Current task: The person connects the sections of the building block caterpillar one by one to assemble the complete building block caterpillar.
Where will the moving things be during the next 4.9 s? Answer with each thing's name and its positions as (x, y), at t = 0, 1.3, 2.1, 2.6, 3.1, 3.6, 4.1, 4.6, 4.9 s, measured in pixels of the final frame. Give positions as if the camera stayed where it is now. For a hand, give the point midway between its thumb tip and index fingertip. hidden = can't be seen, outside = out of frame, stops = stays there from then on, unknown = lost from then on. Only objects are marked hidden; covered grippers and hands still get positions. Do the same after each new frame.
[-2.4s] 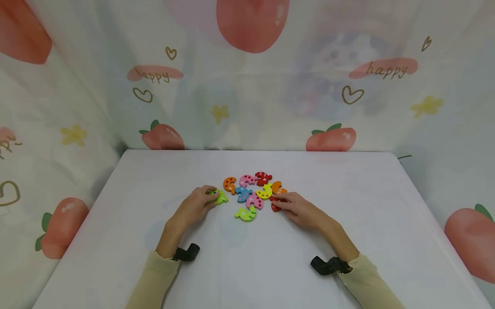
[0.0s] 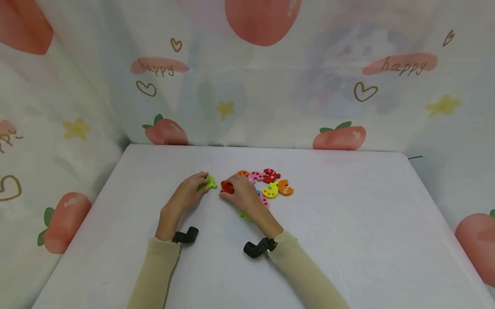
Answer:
green caterpillar head block: (208, 183) (215, 182) (214, 182) (216, 182) (215, 181) (210, 175) (201, 171) stops
red caterpillar section: (227, 186) (226, 184) (225, 183) (225, 183) (223, 184) (212, 185) (207, 179) stops
left hand: (219, 185) (225, 185) (224, 184) (224, 183) (223, 181) (218, 178) (214, 176) stops
right hand: (231, 189) (229, 185) (228, 183) (230, 183) (228, 184) (224, 182) (237, 174) (258, 177) (256, 175)

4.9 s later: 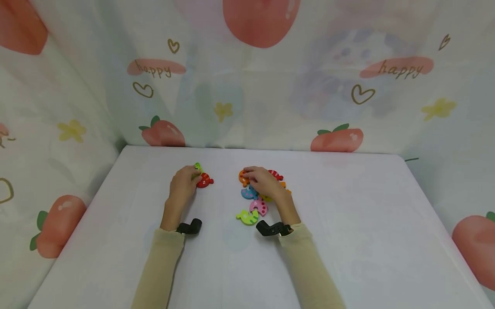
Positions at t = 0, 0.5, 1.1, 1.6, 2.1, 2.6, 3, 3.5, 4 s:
orange dotted caterpillar section: (243, 177) (239, 177) (234, 177) (238, 177) (237, 176) (237, 182) (222, 181) (213, 181) (212, 182)
right hand: (254, 177) (251, 178) (246, 180) (250, 182) (248, 185) (243, 187) (228, 180) (220, 179) (219, 180)

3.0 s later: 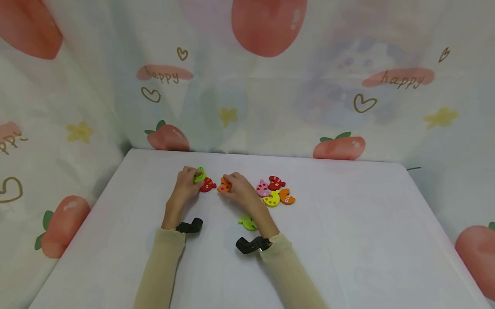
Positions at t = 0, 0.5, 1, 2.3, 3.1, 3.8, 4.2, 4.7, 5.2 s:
orange dotted caterpillar section: (225, 185) (216, 185) stops
right hand: (231, 184) (223, 182) (222, 184) (227, 185) (268, 181) (271, 199) (270, 210) (268, 216) (266, 216)

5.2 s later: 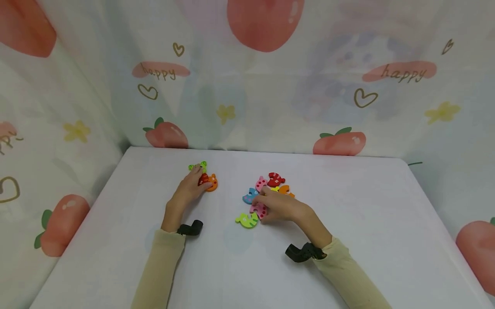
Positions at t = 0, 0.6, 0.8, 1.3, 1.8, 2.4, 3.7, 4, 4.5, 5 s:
pink dotted caterpillar section: (259, 209) (258, 209) (259, 209) (252, 197) (236, 189) (219, 173) stops
right hand: (265, 213) (263, 214) (264, 215) (258, 199) (242, 190) (226, 173) (234, 166) (260, 172) (295, 167) (283, 178)

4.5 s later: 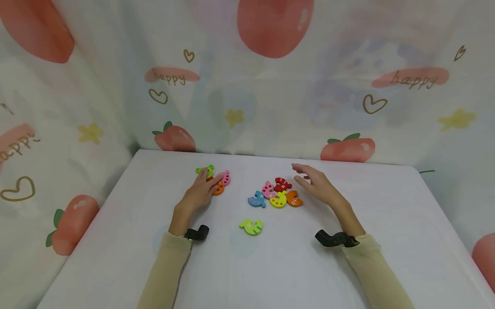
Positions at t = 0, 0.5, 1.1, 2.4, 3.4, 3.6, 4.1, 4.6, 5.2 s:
green striped caterpillar section: (251, 227) (251, 227) (251, 227) (248, 214) (250, 218) (250, 218) (249, 218) (250, 215) (251, 212)
right hand: (301, 172) (290, 183) (262, 214) (256, 220) (256, 223) (255, 223) (254, 223) (256, 219) (257, 215)

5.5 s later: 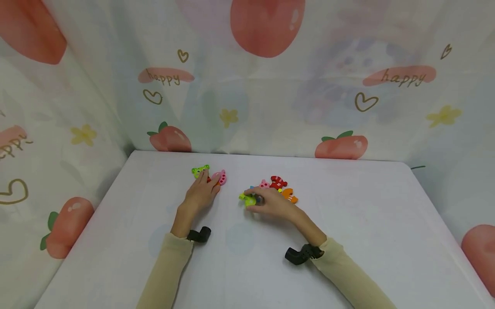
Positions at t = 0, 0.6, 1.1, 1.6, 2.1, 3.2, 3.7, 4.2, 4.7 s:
green striped caterpillar section: (248, 199) (248, 175) (232, 169) (225, 170) stops
right hand: (255, 201) (253, 176) (237, 169) (230, 170) (231, 171) (268, 181) (304, 176) stops

